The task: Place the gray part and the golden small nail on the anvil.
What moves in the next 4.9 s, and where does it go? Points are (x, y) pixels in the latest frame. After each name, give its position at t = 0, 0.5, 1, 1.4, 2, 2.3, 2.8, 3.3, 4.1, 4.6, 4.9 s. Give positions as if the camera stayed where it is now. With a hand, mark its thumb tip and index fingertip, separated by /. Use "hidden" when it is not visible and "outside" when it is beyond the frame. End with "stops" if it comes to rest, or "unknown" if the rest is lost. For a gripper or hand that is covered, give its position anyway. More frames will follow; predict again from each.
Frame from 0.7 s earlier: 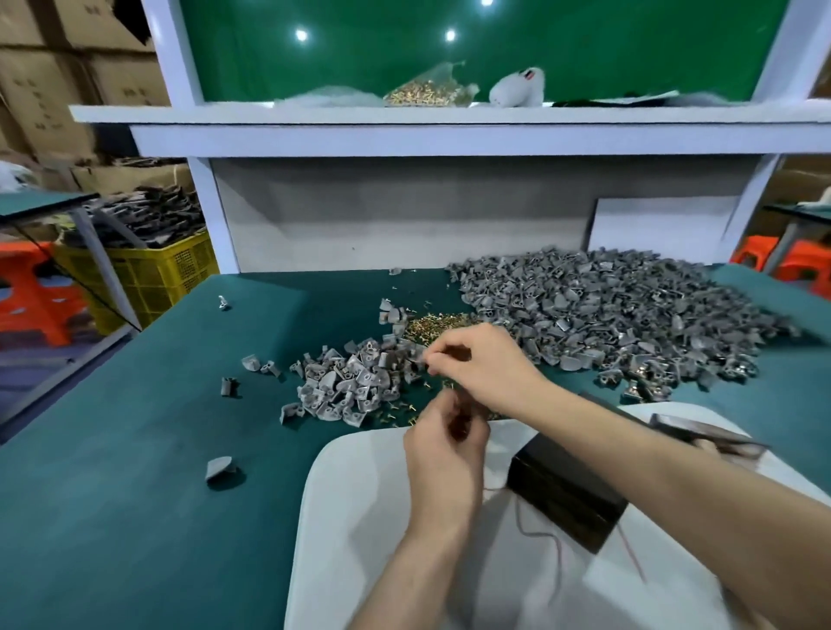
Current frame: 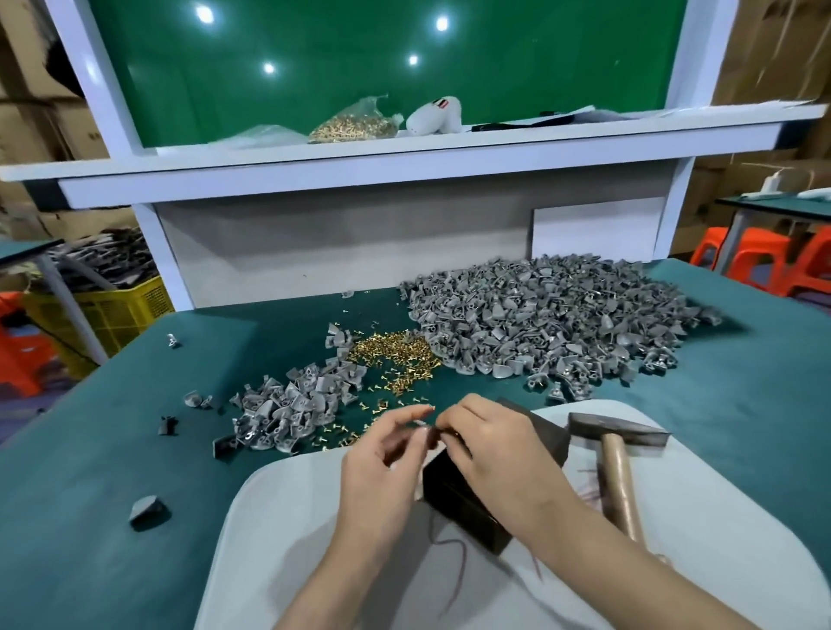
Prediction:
small gray plastic part: hidden hidden (494, 460) (492, 471) (486, 472) (487, 475) (480, 475) (480, 466) stops
left hand: (426, 431)/(435, 409) (299, 406)/(314, 409) (474, 470)/(500, 448) (478, 471)/(495, 448) (477, 466)/(490, 466) (481, 465)/(487, 465) (475, 473)/(492, 459) (474, 464)/(475, 455) (487, 475)/(483, 456) stops
right hand: (443, 429)/(436, 427) (506, 435)/(502, 439) (510, 435)/(505, 438) (496, 442)/(495, 447) (487, 458)/(491, 464) (484, 463)/(492, 473) (482, 465)/(488, 474) (482, 459)/(486, 468) (490, 460)/(492, 468) stops

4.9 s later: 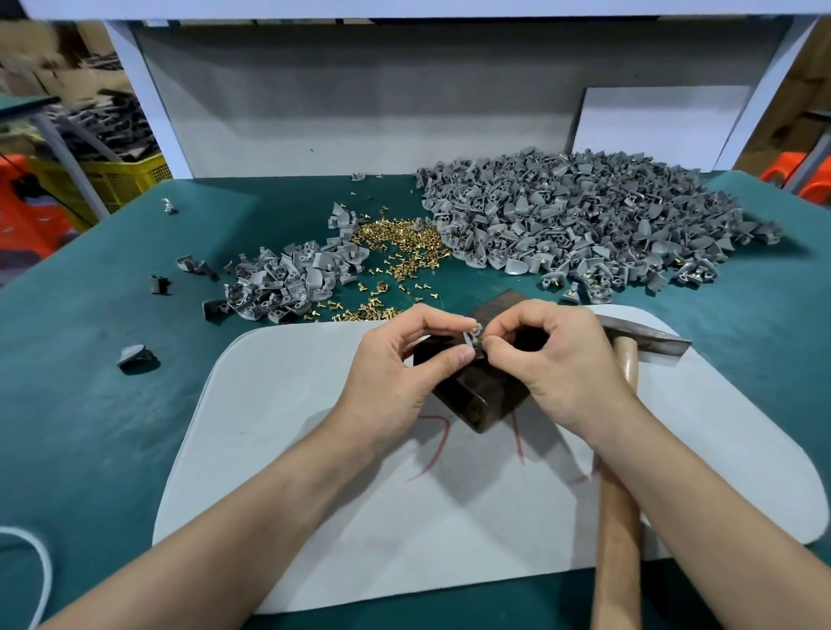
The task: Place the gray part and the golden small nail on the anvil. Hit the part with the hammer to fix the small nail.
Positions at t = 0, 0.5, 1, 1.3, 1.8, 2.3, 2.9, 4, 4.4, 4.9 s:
wooden-handled hammer: (618, 474) (618, 474) (618, 474) (618, 474) (620, 451) (756, 473) (719, 529) (700, 528) (737, 528) (722, 518)
small gray plastic part: (474, 339) (472, 338) (472, 340) (468, 335) (471, 348) (479, 353) (482, 352) (485, 354) (484, 350) (487, 348)
left hand: (472, 354)/(476, 326) (472, 355)/(471, 332) (470, 358)/(468, 339) (470, 353)/(464, 334) (470, 355)/(468, 338) (470, 350)/(470, 352) stops
right hand: (478, 342)/(482, 344) (477, 341)/(481, 342) (477, 344)/(481, 345) (480, 333)/(475, 338) (588, 343)/(638, 344) (622, 299)/(616, 323) (523, 281)/(528, 340) (508, 292)/(517, 348) (535, 263)/(546, 329) (511, 270)/(523, 325)

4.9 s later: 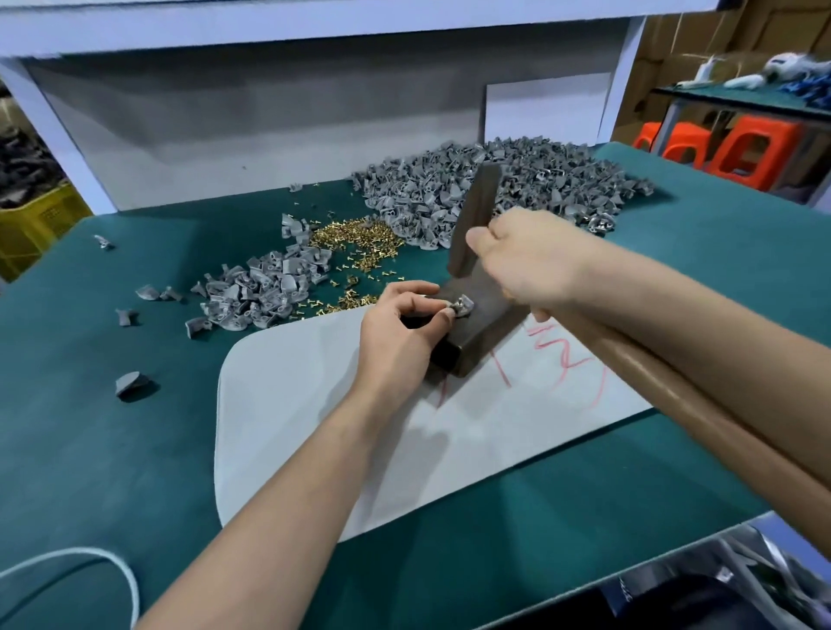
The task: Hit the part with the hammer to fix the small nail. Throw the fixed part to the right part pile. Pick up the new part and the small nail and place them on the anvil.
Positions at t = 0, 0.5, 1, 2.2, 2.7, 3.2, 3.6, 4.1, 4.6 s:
wooden-handled hammer: (649, 374) (635, 395) (624, 328) (602, 353) (597, 354) (594, 350) (591, 349) (575, 366) (569, 399)
left hand: (447, 310)/(448, 312) (448, 311)/(451, 313) (452, 310)/(456, 314) (357, 238)/(355, 222) (296, 263)/(304, 258) (326, 276)/(336, 276) (336, 271)/(335, 283) (385, 257)/(390, 263) (453, 308)/(463, 309)
right hand: (473, 236)/(492, 273) (485, 256)/(486, 281) (516, 202)/(516, 234) (551, 257)/(549, 267) (550, 257)/(545, 267) (550, 254)/(546, 266) (551, 255)/(549, 268) (573, 264)/(582, 286) (474, 288)/(466, 277)

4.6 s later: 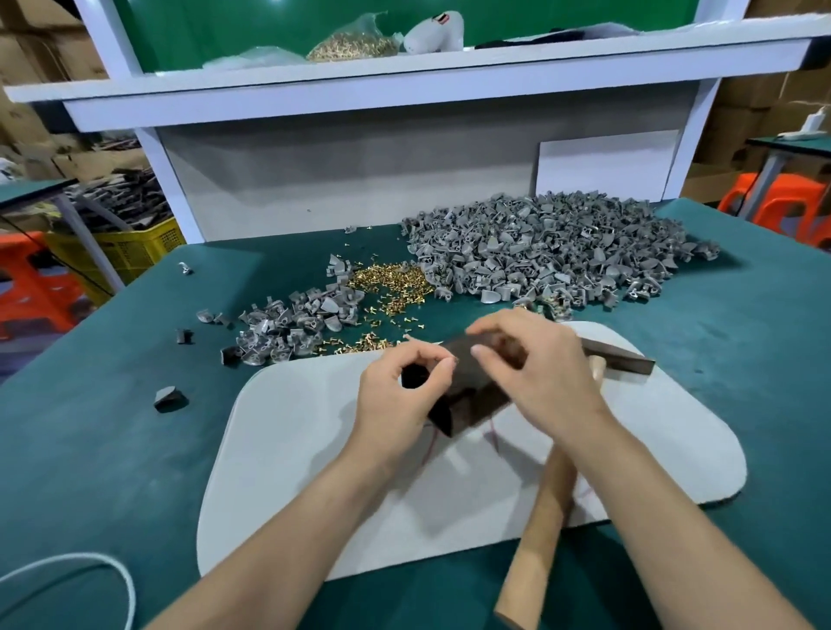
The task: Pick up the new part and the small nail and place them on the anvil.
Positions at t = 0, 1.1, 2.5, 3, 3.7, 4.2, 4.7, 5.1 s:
left hand: (450, 366)/(456, 370) (450, 361)/(454, 327) (456, 363)/(462, 346) (451, 355)/(457, 337) (468, 371)/(462, 328) (470, 371)/(464, 330) (471, 375)/(465, 336) (470, 374)/(464, 337)
right hand: (472, 349)/(464, 337) (472, 351)/(476, 351) (465, 359)/(464, 354) (466, 346)/(468, 341) (466, 351)/(465, 355) (467, 352)/(466, 355) (467, 353)/(465, 360) (466, 355)/(467, 362)

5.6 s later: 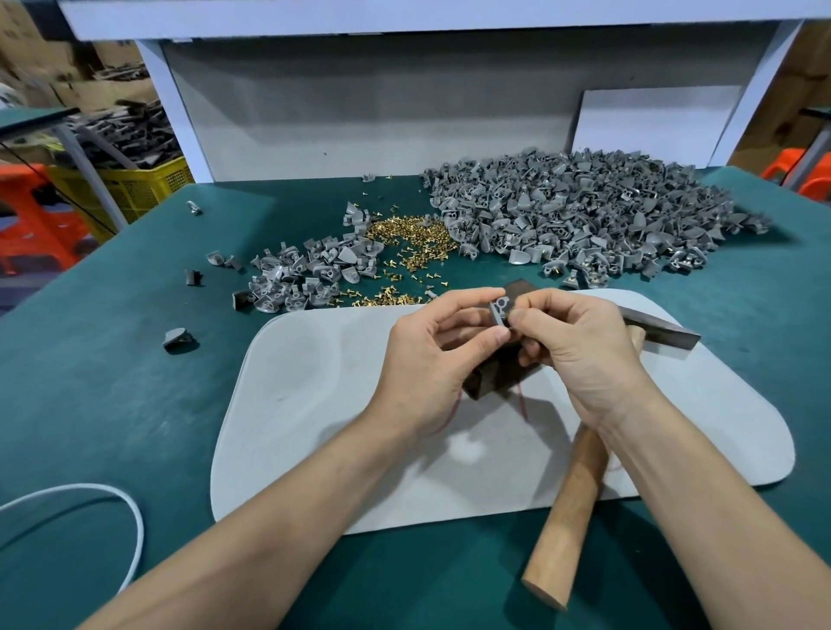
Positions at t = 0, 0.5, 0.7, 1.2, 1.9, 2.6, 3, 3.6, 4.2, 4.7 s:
small gray plastic part: (500, 310) (498, 309) (498, 309) (493, 305) (498, 312) (486, 309) (479, 306) (487, 320) (490, 320) hidden
left hand: (504, 339)/(506, 293) (506, 331)/(505, 290) (505, 331)/(505, 289) (502, 330)/(500, 287) (500, 337)/(508, 294) (497, 331)/(481, 303) (489, 327)/(472, 299) (489, 340)/(481, 313) (499, 336)/(492, 310) (480, 323)/(496, 301)
right hand: (502, 317)/(506, 323) (508, 310)/(508, 318) (517, 308)/(508, 312) (502, 315)/(501, 315) (503, 322)/(510, 325) (503, 314)/(496, 305) (497, 326)/(483, 307) (489, 338)/(495, 323) (492, 331)/(501, 330) (508, 312)/(518, 310)

